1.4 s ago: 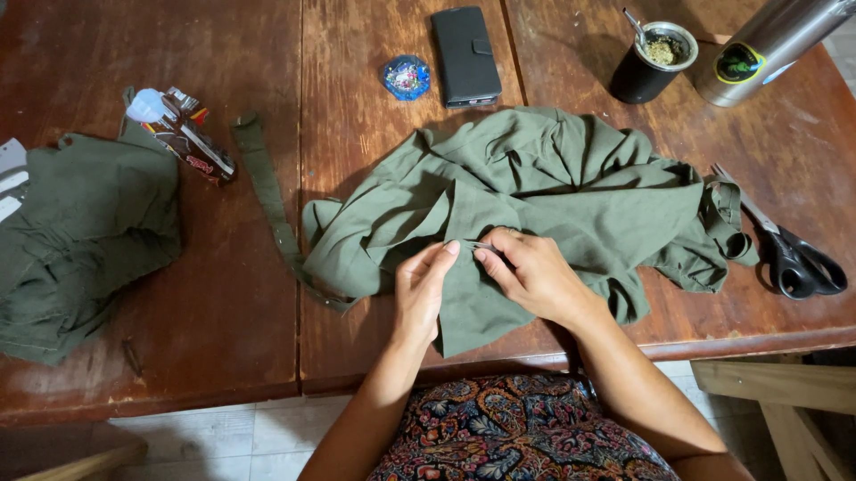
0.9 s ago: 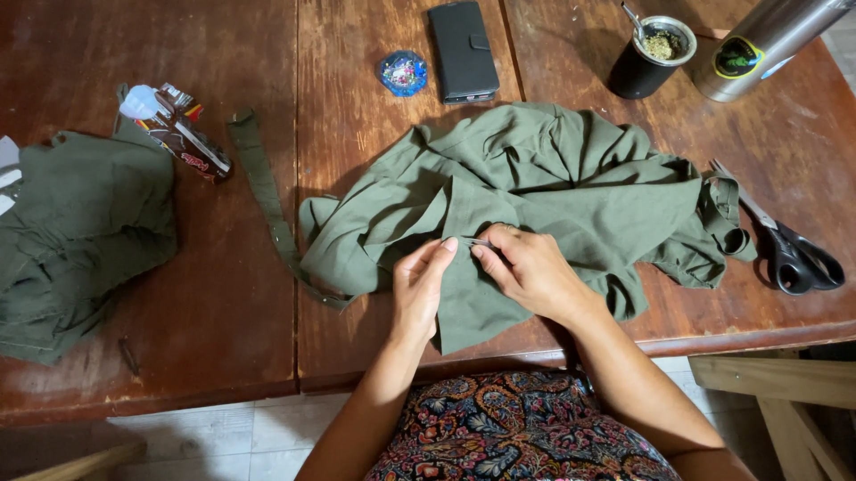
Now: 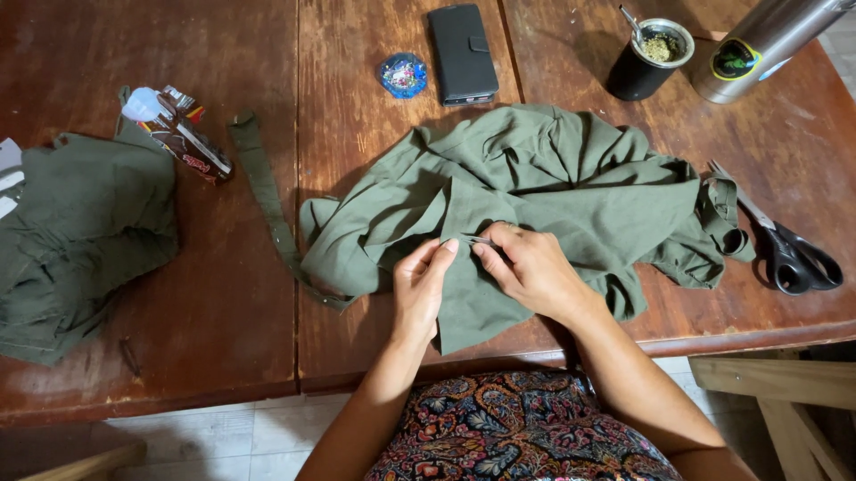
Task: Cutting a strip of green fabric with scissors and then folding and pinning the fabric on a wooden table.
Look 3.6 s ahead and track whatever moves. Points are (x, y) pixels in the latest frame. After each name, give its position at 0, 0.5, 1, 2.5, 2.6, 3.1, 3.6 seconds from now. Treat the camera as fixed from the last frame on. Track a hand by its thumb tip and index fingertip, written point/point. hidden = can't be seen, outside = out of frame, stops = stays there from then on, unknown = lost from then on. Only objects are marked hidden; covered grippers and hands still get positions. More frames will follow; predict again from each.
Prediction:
right hand: (478, 249)/(483, 252) (475, 248)/(481, 252) (475, 248)/(481, 250) (474, 248)/(481, 252) (475, 247)/(480, 251) (474, 247)/(484, 252) (471, 255)/(494, 268)

